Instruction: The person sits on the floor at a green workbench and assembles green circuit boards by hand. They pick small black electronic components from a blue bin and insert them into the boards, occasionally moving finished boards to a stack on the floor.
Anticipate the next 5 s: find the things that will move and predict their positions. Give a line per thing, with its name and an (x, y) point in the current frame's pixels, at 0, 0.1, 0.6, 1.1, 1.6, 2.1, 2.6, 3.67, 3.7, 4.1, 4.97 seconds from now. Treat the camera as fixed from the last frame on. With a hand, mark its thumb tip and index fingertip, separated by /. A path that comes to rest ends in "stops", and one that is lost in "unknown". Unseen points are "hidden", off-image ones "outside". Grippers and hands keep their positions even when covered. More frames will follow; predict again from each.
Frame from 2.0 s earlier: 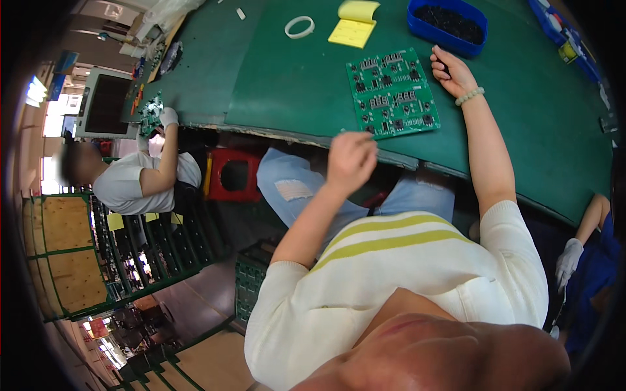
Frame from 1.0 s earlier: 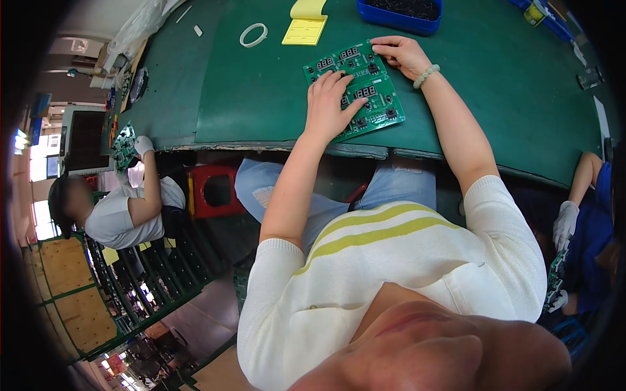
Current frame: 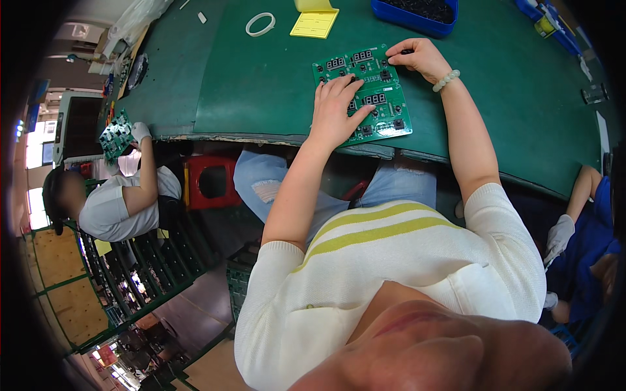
handful of small black components: (407, 53) (406, 53) (407, 55) (401, 51) (398, 60) (398, 58) (406, 51) (377, 60) (371, 62) (367, 67) (372, 42)
left hand: (371, 109)/(360, 82) (371, 109)/(361, 82) (373, 110)/(362, 85) (394, 59)/(391, 49) (391, 53)/(387, 50) (310, 64)/(306, 63) (320, 68)/(319, 65) (322, 62)/(316, 56) (333, 61)/(324, 53) (327, 67)/(327, 61) (328, 62)/(327, 59)
right hand: (390, 61)/(387, 55) (389, 62)/(387, 55) (387, 60)/(387, 57) (400, 34)/(375, 34) (387, 40)/(378, 43) (388, 36)/(372, 37) (396, 36)/(378, 32) (353, 38)/(353, 47) (346, 40)/(347, 50) (341, 47)/(341, 60) (354, 28)/(346, 33)

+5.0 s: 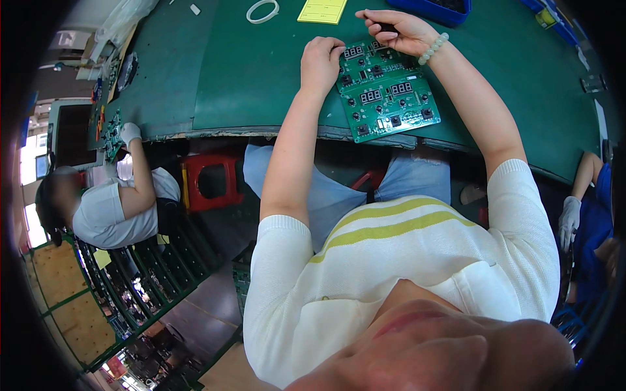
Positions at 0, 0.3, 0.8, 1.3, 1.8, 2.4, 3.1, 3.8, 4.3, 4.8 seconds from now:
handful of small black components: (387, 27) hidden hidden hidden (380, 27) (369, 43) (385, 37) hidden hidden (395, 34)
left hand: (340, 48)/(339, 44) (347, 45)/(347, 43) (347, 44)/(346, 43) (347, 46)/(344, 43) (332, 31)/(331, 25) (344, 40)/(338, 33) (342, 64)/(339, 58) (341, 65)/(338, 61) (338, 58)/(335, 55) (402, 42)/(397, 35)
right hand: (369, 13)/(359, 18) (357, 27)/(362, 28) (362, 46)/(360, 43) (368, 42)/(362, 40) (354, 19)/(344, 26) (343, 32)/(344, 41) (364, 36)/(360, 37) (364, 56)/(371, 55) (365, 52)/(368, 50) (393, 18)/(372, 16)

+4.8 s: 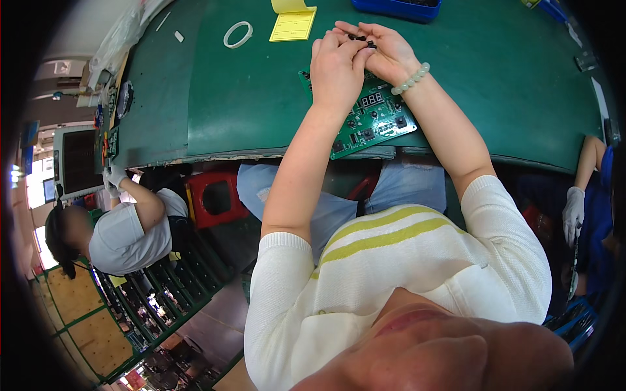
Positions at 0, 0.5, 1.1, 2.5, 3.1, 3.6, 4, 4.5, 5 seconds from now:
handful of small black components: (364, 41) (353, 52) (376, 38) hidden (383, 36) (383, 36) (385, 44) hidden hidden
left hand: (367, 51)/(362, 44) (322, 40)/(319, 38) (317, 85)/(314, 82) (344, 56)/(345, 46) (326, 61)/(328, 58) (337, 75)/(339, 70) (336, 77)/(336, 71) (336, 78)/(337, 70) (334, 75)/(333, 66)
right hand: (360, 25)/(339, 27) (346, 32)/(331, 34) (361, 22)/(348, 23) (345, 48)/(349, 51) (366, 24)/(352, 27) (367, 20)/(360, 24) (363, 36)/(357, 36) (359, 62)/(354, 56) (360, 60)/(357, 55)

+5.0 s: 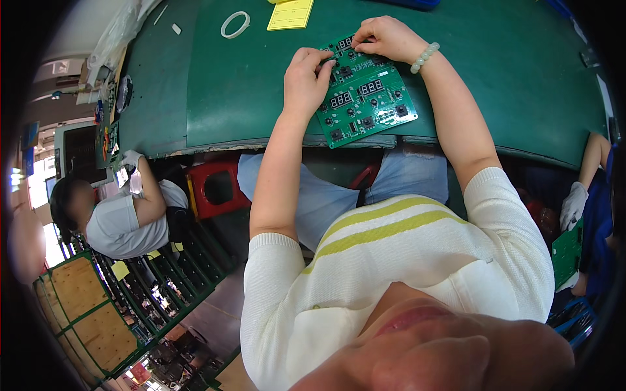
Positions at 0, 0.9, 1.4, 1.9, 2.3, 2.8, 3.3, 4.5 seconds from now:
handful of small black components: hidden (367, 35) (382, 28) (386, 24) (385, 27) hidden hidden (387, 22)
left hand: (333, 63)/(331, 54) (333, 32)/(333, 29) (317, 46)/(312, 38) (319, 49)/(318, 43) (316, 48)/(316, 45) (321, 47)/(315, 48) (321, 44)/(313, 49) (312, 33)/(310, 33)
right hand: (359, 48)/(356, 43) (349, 19)/(330, 22) (363, 11)/(354, 14) (365, 11)/(359, 9) (363, 12)/(359, 17) (358, 59)/(360, 52) (363, 56)/(367, 52) (367, 6)/(359, 7)

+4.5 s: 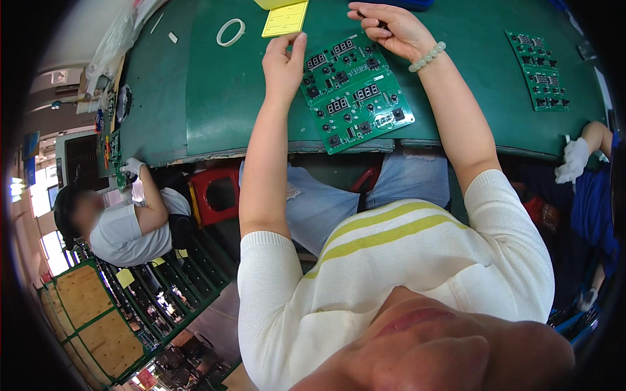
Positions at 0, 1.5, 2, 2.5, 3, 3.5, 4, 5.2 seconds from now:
green circuit board with digit displays: (351, 92) (351, 92) (351, 92) (351, 92) (352, 89) (350, 56) stops
handful of small black components: (381, 24) (354, 67) (359, 57) (365, 48) (370, 39) (373, 25) (366, 85) (416, 35)
left hand: (307, 38)/(305, 38) (313, 109)/(313, 104) (313, 110)/(314, 105) (314, 113)/(308, 101) (344, 148)/(312, 104) (353, 110)/(315, 73) (338, 84)/(331, 75) (332, 86)/(328, 86)
right hand: (361, 8)/(354, 10) (341, 82)/(340, 78) (350, 91)/(346, 87) (353, 91)/(351, 88) (345, 32)/(335, 32) (357, 8)/(347, 20) (333, 72)/(336, 88) (395, 45)/(394, 42)

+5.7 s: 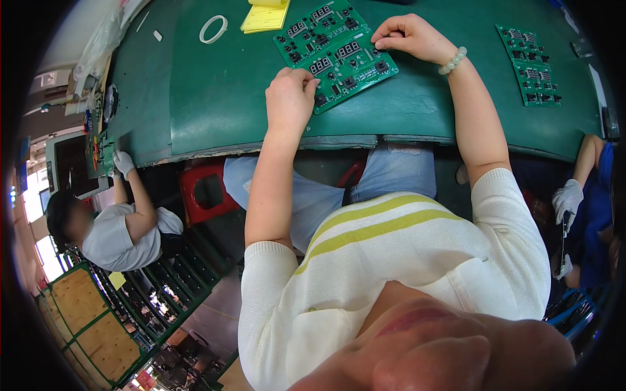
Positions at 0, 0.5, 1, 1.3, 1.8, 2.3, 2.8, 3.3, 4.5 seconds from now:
handful of small black components: (397, 33) (400, 39) hidden hidden hidden hidden (377, 73) (383, 33) hidden
left hand: (315, 81)/(310, 80) (316, 82)/(312, 81) (316, 81)/(313, 79) (316, 81)/(313, 80) (308, 77)/(305, 73) (356, 87)/(351, 77) (316, 92)/(311, 84) (313, 90)/(315, 84) (326, 89)/(324, 84)
right hand: (379, 44)/(377, 43) (384, 50)/(377, 44) (385, 44)/(379, 41) (384, 48)/(377, 43) (387, 28)/(375, 21) (354, 73)/(372, 91) (357, 66)/(340, 76) (358, 41)/(355, 36) (363, 54)/(367, 51)

